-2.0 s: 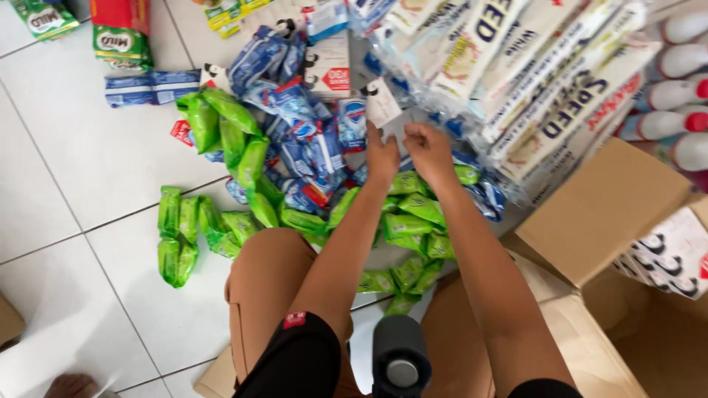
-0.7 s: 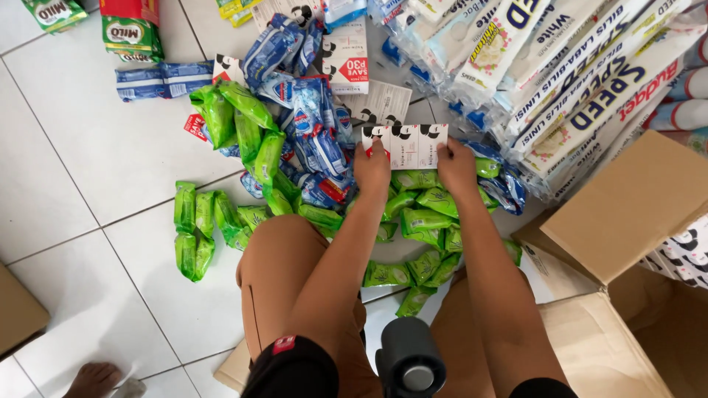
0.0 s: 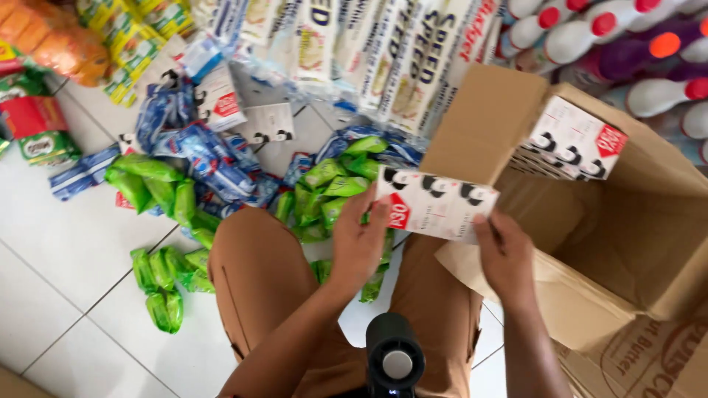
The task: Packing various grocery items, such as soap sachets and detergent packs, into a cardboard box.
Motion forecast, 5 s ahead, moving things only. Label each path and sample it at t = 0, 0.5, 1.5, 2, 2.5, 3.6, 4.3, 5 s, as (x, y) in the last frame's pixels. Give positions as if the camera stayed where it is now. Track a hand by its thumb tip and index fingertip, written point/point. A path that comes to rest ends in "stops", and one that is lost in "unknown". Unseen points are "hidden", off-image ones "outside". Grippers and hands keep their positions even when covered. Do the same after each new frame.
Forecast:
white soap three-pack with red label: (435, 205) (580, 147) (584, 113) stops
white soap three-pack with red label: (263, 123) (263, 123) (263, 123) (263, 123) (254, 126) (312, 159) (480, 218) (598, 226)
left hand: (378, 201)/(374, 185) (567, 168)/(532, 124) (332, 118)/(327, 107) (282, 141)/(269, 142) (270, 143)/(267, 149) (290, 155)/(290, 158) (433, 207)/(424, 180) (575, 217)/(575, 204)
right hand: (478, 220)/(477, 211) (625, 171)/(620, 167) (432, 145)/(429, 135) (302, 146)/(303, 139) (286, 144)/(270, 99) (339, 159)/(347, 148) (488, 262)/(527, 215) (611, 249)/(609, 241)

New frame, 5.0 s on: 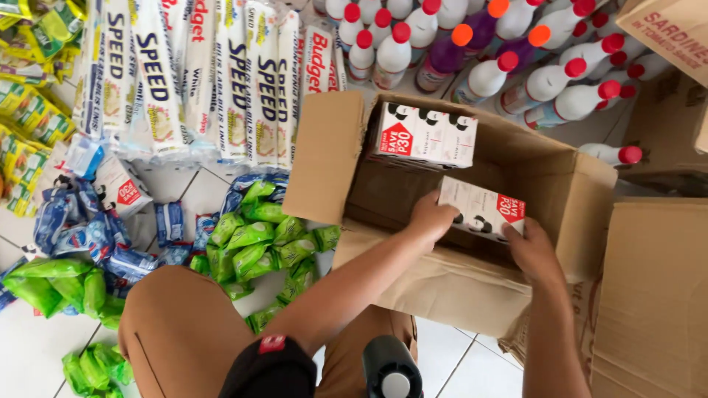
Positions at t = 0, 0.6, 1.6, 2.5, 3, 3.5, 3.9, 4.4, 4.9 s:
white soap three-pack with red label: (481, 210) (473, 171) (468, 150) stops
white soap three-pack with red label: (120, 186) (120, 186) (120, 186) (120, 186) (121, 186) (201, 202) (193, 207) (252, 236) (479, 195)
left hand: (456, 209)/(456, 196) (454, 182)/(434, 172) (414, 167)/(391, 150) (180, 220)/(182, 217) (162, 218)/(174, 211) (206, 214)/(203, 215) (180, 213)/(179, 224) (197, 245)/(226, 232) (456, 195)/(453, 190)
right hand: (502, 227)/(503, 220) (489, 181)/(504, 178) (470, 141)/(489, 132) (187, 215)/(190, 210) (156, 194)/(164, 197) (206, 187)/(230, 187) (213, 184)/(217, 177) (300, 234)/(308, 213) (500, 203)/(509, 202)

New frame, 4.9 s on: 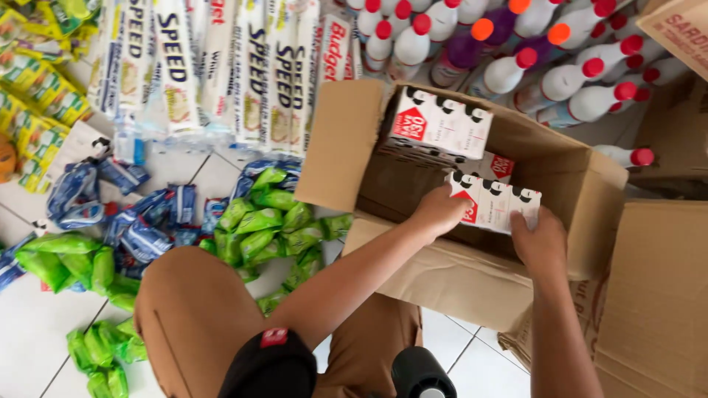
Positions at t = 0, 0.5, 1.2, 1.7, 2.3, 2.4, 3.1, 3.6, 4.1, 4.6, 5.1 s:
white soap three-pack with red label: (493, 203) (490, 178) (479, 163) (480, 160) (472, 149) stops
white soap three-pack with red label: (105, 205) (105, 205) (105, 205) (105, 205) (105, 205) (105, 205) (105, 205) (124, 200) (140, 196) (166, 204) (197, 211)
strip of blue soap sachets: (75, 193) (75, 193) (75, 193) (75, 193) (75, 193) (75, 193) (75, 193) (78, 182) (45, 197) (42, 207) (42, 207)
left hand: (470, 202)/(467, 196) (470, 178)/(460, 167) (470, 171)/(451, 159) (465, 170)/(461, 168) (364, 184)/(372, 179) (326, 193)/(333, 187) (125, 181)/(132, 175) (136, 167)/(109, 171) (95, 165)/(91, 177) (180, 195)/(174, 198) (177, 183)/(179, 203)
right hand: (515, 213)/(524, 212) (500, 190)/(515, 189) (479, 183)/(512, 169) (486, 176)/(513, 168) (406, 174)/(400, 173) (354, 178)/(350, 177) (119, 194)/(120, 192) (147, 199)/(154, 187) (156, 211)/(165, 188) (184, 223)/(164, 209) (230, 211)/(233, 190)

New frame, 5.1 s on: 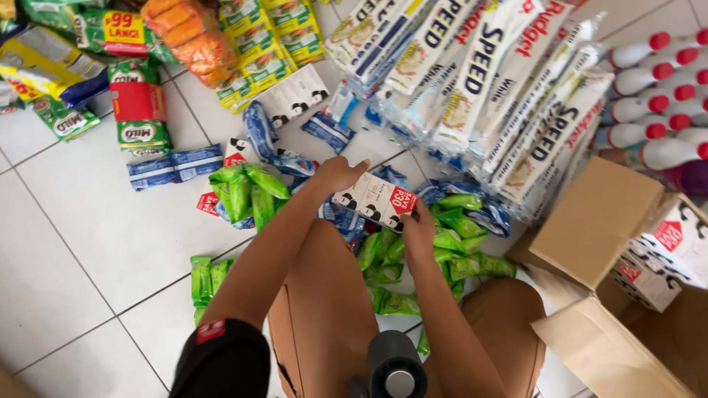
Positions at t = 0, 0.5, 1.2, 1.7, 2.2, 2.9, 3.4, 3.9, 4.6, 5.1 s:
white soap three-pack with red label: (375, 200) (515, 283) (654, 349) (626, 306) (607, 291) (643, 293) stops
white soap three-pack with red label: (239, 153) (239, 153) (239, 153) (239, 153) (239, 153) (239, 153) (239, 153) (218, 138) (263, 152) (279, 150)
strip of blue soap sachets: (261, 133) (261, 133) (261, 133) (261, 133) (261, 133) (261, 133) (261, 133) (261, 133) (261, 133) (286, 124)
left hand: (369, 163)/(344, 176) (523, 250)/(471, 260) (613, 325)/(619, 317) (582, 289)/(578, 272) (559, 273)/(549, 266) (567, 260)/(570, 265) (379, 138)/(381, 145) (227, 134)/(220, 137) (254, 160)/(247, 160) (261, 156)/(247, 157)
right hand: (402, 216)/(409, 195) (528, 305)/(553, 285) (665, 357)/outside (623, 325)/(690, 327) (614, 318)/(655, 318) (614, 292)/(610, 288) (431, 174)/(438, 168) (292, 158)/(288, 153) (300, 158)/(303, 155) (304, 160)/(308, 154)

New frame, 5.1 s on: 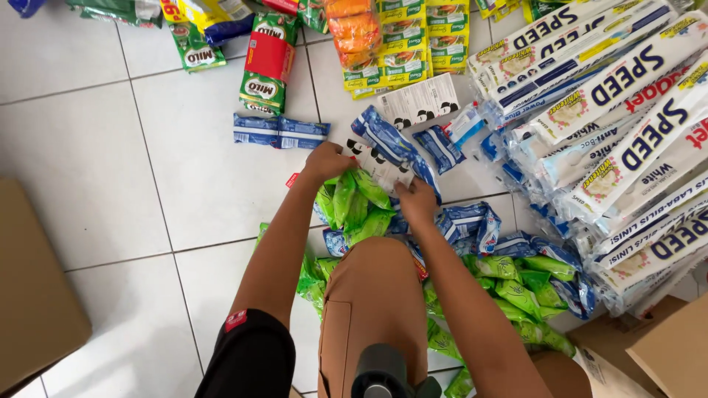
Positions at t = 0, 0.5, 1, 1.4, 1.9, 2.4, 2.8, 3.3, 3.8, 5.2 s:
white soap three-pack with red label: (376, 165) (401, 180) (508, 275) outside outside outside outside stops
white soap three-pack with red label: (418, 102) (418, 102) (418, 102) (418, 102) (418, 102) (418, 102) (418, 102) (418, 102) (418, 102) (416, 158)
strip of blue soap sachets: (393, 144) (414, 158) stops
left hand: (356, 164)/(340, 158) (382, 149)/(363, 161) (510, 237)/(444, 247) outside outside outside/(614, 389) outside (607, 376)/(606, 378) (400, 180)/(403, 185) (402, 156)/(398, 157)
right hand: (396, 183)/(400, 179) (428, 200)/(427, 202) (527, 294)/(526, 286) outside outside outside outside outside (483, 269)/(478, 265) (428, 190)/(443, 174)

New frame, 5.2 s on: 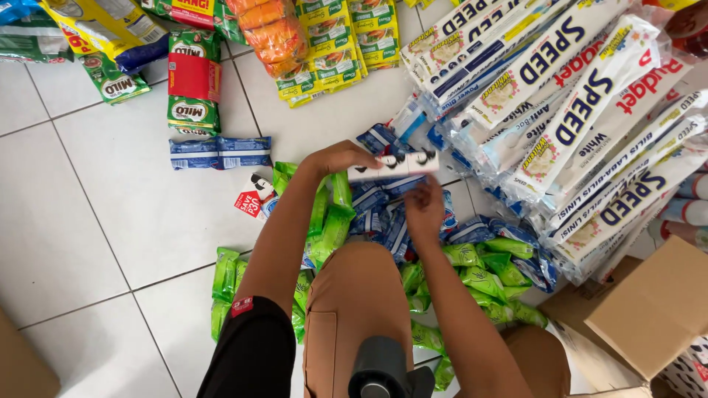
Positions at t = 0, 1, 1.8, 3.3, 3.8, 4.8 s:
white soap three-pack with red label: (393, 166) (402, 195) outside outside stops
open brown cardboard box: (658, 343) (658, 343) (658, 343) outside outside outside
strip of green soap sachets: (434, 338) (434, 338) (434, 338) (434, 338) (434, 338) (393, 333)
left hand: (378, 166)/(375, 165) (379, 186)/(369, 204) outside/(632, 391) outside (582, 381)/(579, 380) (447, 332)/(420, 312)
right hand: (410, 193)/(423, 174) (438, 203)/(445, 187) outside outside outside outside

